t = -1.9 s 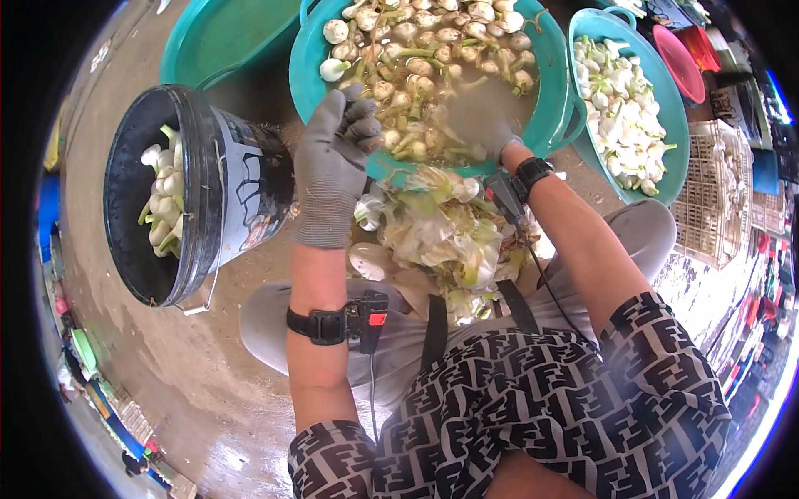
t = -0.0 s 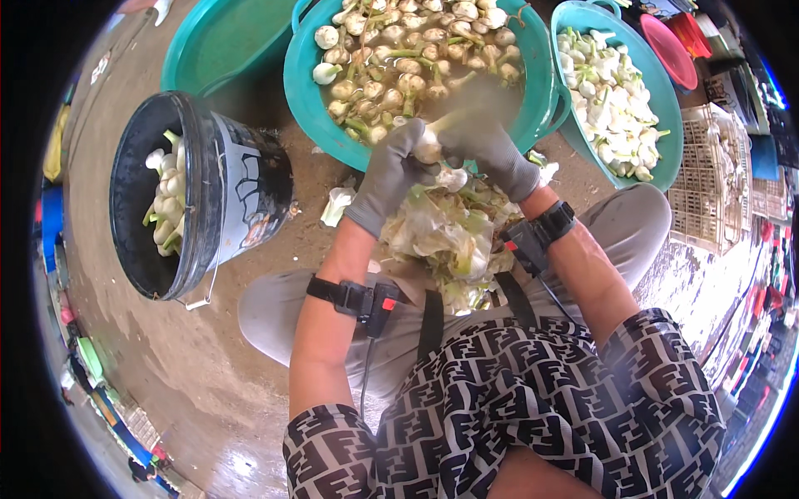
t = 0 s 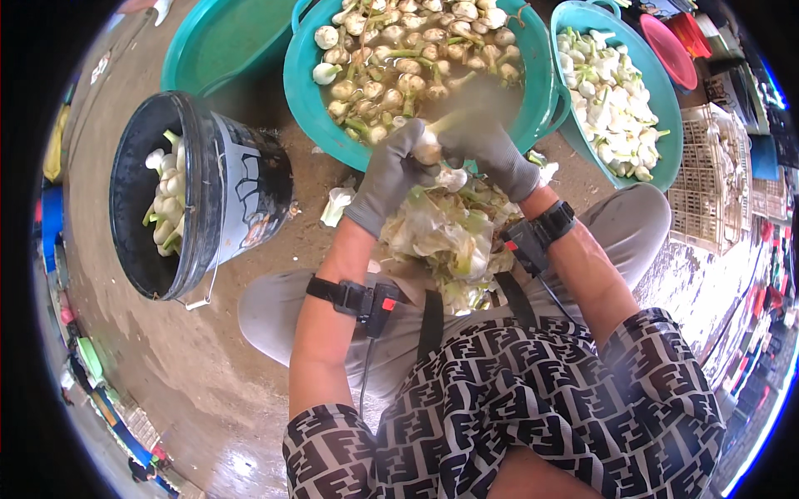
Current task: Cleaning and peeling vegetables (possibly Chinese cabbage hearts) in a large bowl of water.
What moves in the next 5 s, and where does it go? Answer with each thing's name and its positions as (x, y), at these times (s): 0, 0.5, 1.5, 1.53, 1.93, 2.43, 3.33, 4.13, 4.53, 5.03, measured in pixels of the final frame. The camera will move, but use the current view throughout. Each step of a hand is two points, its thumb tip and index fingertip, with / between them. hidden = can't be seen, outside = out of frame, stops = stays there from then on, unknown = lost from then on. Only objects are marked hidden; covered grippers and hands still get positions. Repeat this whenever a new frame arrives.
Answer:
garlic bulb with green stem: (428, 145) (435, 143) (448, 130) (450, 132) (458, 136) (462, 142) (467, 151) (476, 155) (462, 173) (468, 158)
left hand: (416, 123)/(433, 134) (422, 133)/(435, 128) (431, 129)/(428, 122) (435, 134)/(432, 125) (448, 142)/(445, 134) (434, 120)/(425, 143) (461, 155)/(445, 169) (428, 141)/(413, 126) (453, 160)/(450, 154) (436, 130)/(425, 119)
right hand: (443, 138)/(443, 142) (458, 143)/(453, 145) (459, 169)/(458, 130) (452, 164)/(452, 128) (465, 166)/(461, 129) (477, 164)/(470, 126) (479, 153)/(477, 134) (491, 167)/(486, 137) (469, 182)/(463, 153) (477, 178)/(476, 148)

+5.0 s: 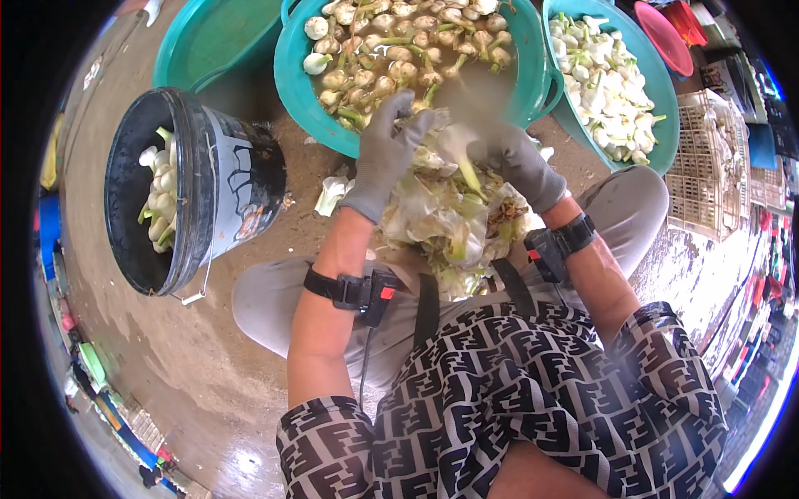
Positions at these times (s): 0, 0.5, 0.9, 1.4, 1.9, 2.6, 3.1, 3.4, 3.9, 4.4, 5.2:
garlic bulb with green stem: (458, 142) (416, 127) (415, 139) hidden hidden hidden hidden hidden hidden hidden hidden
garlic bulb with green stem: hidden hidden hidden hidden hidden (413, 124) (413, 122) (394, 117) (405, 121) (397, 123) (412, 120)
left hand: (424, 115)/(413, 105) (399, 116)/(425, 117) (401, 117)/(419, 127) (181, 135)/(199, 102) (276, 86)/(298, 80) (432, 142)/(412, 100) (401, 115)/(411, 109) (401, 104)/(410, 118) (383, 100)/(393, 121) (379, 102)/(384, 108) (398, 121)/(402, 108)
right hand: (468, 161)/(466, 132) (457, 133)/(454, 123) (433, 132)/(438, 119) (384, 125)/(380, 110) (395, 122)/(402, 117) (420, 124)/(432, 117) (431, 119)/(432, 117) (421, 127)/(419, 114) (443, 144)/(437, 137) (442, 171)/(434, 149) (450, 139)/(454, 135)

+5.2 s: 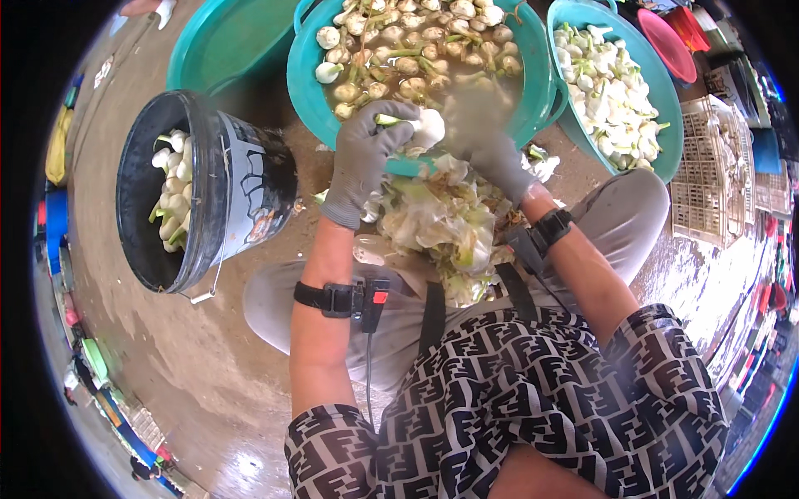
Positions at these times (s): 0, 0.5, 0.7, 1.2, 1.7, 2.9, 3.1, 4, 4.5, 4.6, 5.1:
large garlic bulb with green stem: hidden hidden hidden (415, 134) (419, 127) (420, 123) (418, 146) (420, 138) (411, 115) (415, 118) (427, 120)
small dark-handled knife: hidden hidden hidden hidden hidden hidden (448, 155) (457, 166) (461, 172) hidden hidden
left hand: (412, 127)/(416, 115) (393, 118)/(391, 110) (401, 100)/(402, 97) (426, 145)/(394, 89) (445, 153)/(408, 103) (387, 106)/(381, 107) (422, 137)/(394, 144) (413, 133)/(405, 121) (380, 104)/(390, 96) (387, 109)/(394, 97) (386, 108)/(408, 111)
right hand: (461, 147)/(466, 143) (497, 71)/(478, 70) (436, 111)/(442, 106) (437, 115)/(440, 118) (440, 116)/(443, 132) (452, 136)/(447, 130) (442, 154)/(441, 146) (434, 137)/(437, 125) (459, 169)/(457, 164) (455, 137)/(448, 128) (465, 119)/(457, 111)

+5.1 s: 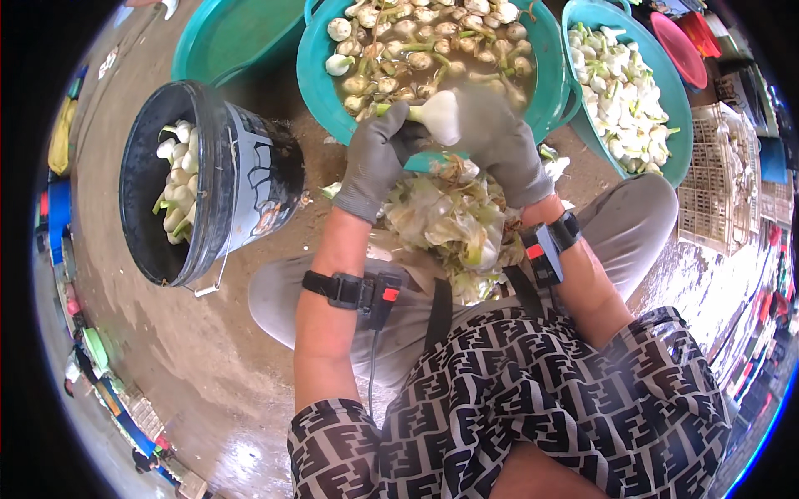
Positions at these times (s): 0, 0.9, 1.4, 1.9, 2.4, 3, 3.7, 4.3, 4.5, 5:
large garlic bulb with green stem: (438, 116) (154, 137) (169, 145) stops
garlic bulb with green stem: hidden hidden hidden (426, 122) (415, 115) (428, 119) (423, 120) (440, 143) (418, 116) hidden
small dark-handled knife: hidden hidden hidden hidden (459, 136) (466, 154) (473, 173) hidden hidden hidden
left hand: (398, 103)/(420, 107) (218, 118)/(254, 77) (310, 84)/(333, 76) (441, 137)/(423, 98) (412, 106)/(427, 117) (409, 103)/(400, 115) (403, 108)/(408, 103) (429, 135)/(429, 126) (387, 111)/(390, 98) (261, 97)/(300, 67)
right hand: (478, 117)/(471, 108) (420, 124)/(420, 119) (427, 139)/(413, 124) (443, 113)/(446, 131) (444, 134)/(438, 119) (448, 151)/(451, 139) (467, 171)/(466, 157) (463, 135)/(468, 131) (479, 139)/(482, 135) (426, 74)/(433, 67)

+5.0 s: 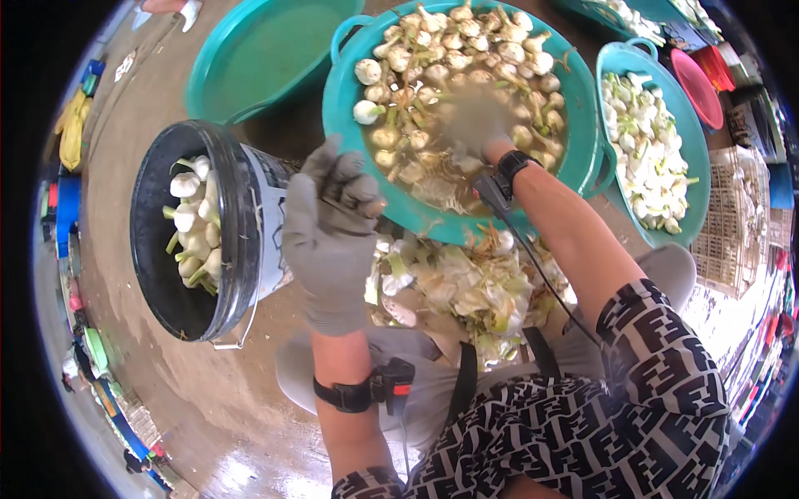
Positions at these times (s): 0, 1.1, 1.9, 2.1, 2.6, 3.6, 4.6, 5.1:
garlic bulb with green stem: hidden (471, 193) (471, 194) (470, 197) (477, 193) (473, 209) (467, 207) (417, 175)
left hand: (297, 175)/(341, 137) (500, 212)/(479, 170) (448, 174)/(469, 182) (452, 175)/(468, 182) (462, 177)/(470, 182) (450, 186)/(456, 185) (452, 185)/(465, 182) (386, 171)/(401, 164)
right hand: (459, 123)/(465, 116) (492, 208)/(491, 202) (487, 224)/(483, 209) (483, 217)/(481, 199) (502, 203)/(492, 189) (505, 216)/(497, 208) (554, 197)/(549, 204) (479, 279)/(479, 258)

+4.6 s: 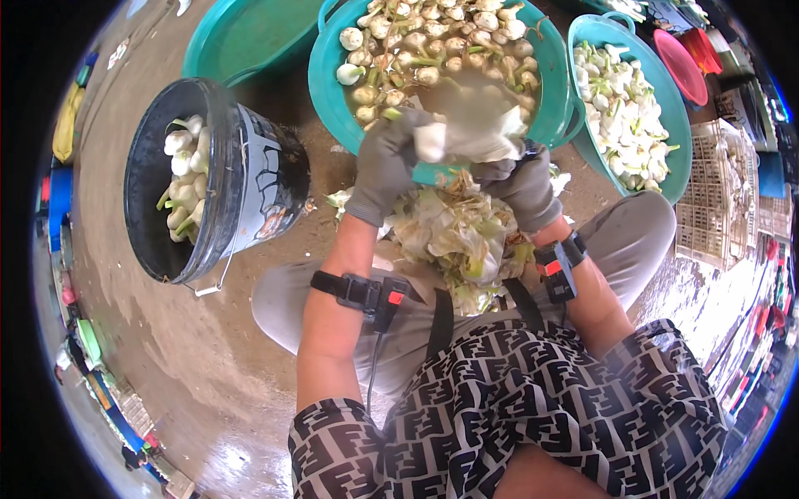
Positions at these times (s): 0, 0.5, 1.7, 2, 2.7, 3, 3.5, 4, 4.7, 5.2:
garlic bulb with green stem: (429, 141) (386, 124) hidden hidden hidden hidden hidden hidden hidden hidden
garlic bulb with green stem: hidden hidden hidden (440, 139) (458, 149) (459, 143) (459, 147) (452, 143) (457, 142) (461, 148)
left hand: (414, 120)/(427, 120) (358, 120)/(372, 114) (404, 113)/(406, 114) (424, 130)/(413, 114) (471, 160)/(457, 122) (475, 164)/(459, 120) (475, 165)/(460, 128) (440, 129)/(451, 134) (447, 124)/(441, 138) (451, 141)/(453, 133)
right hand: (513, 132)/(507, 136) (446, 214)/(446, 197) (453, 136)/(453, 124) (457, 150)/(453, 145) (472, 142)/(468, 153) (471, 137)/(469, 150) (471, 131)/(472, 146) (469, 152)/(466, 144) (470, 154)/(469, 145) (505, 154)/(504, 139)

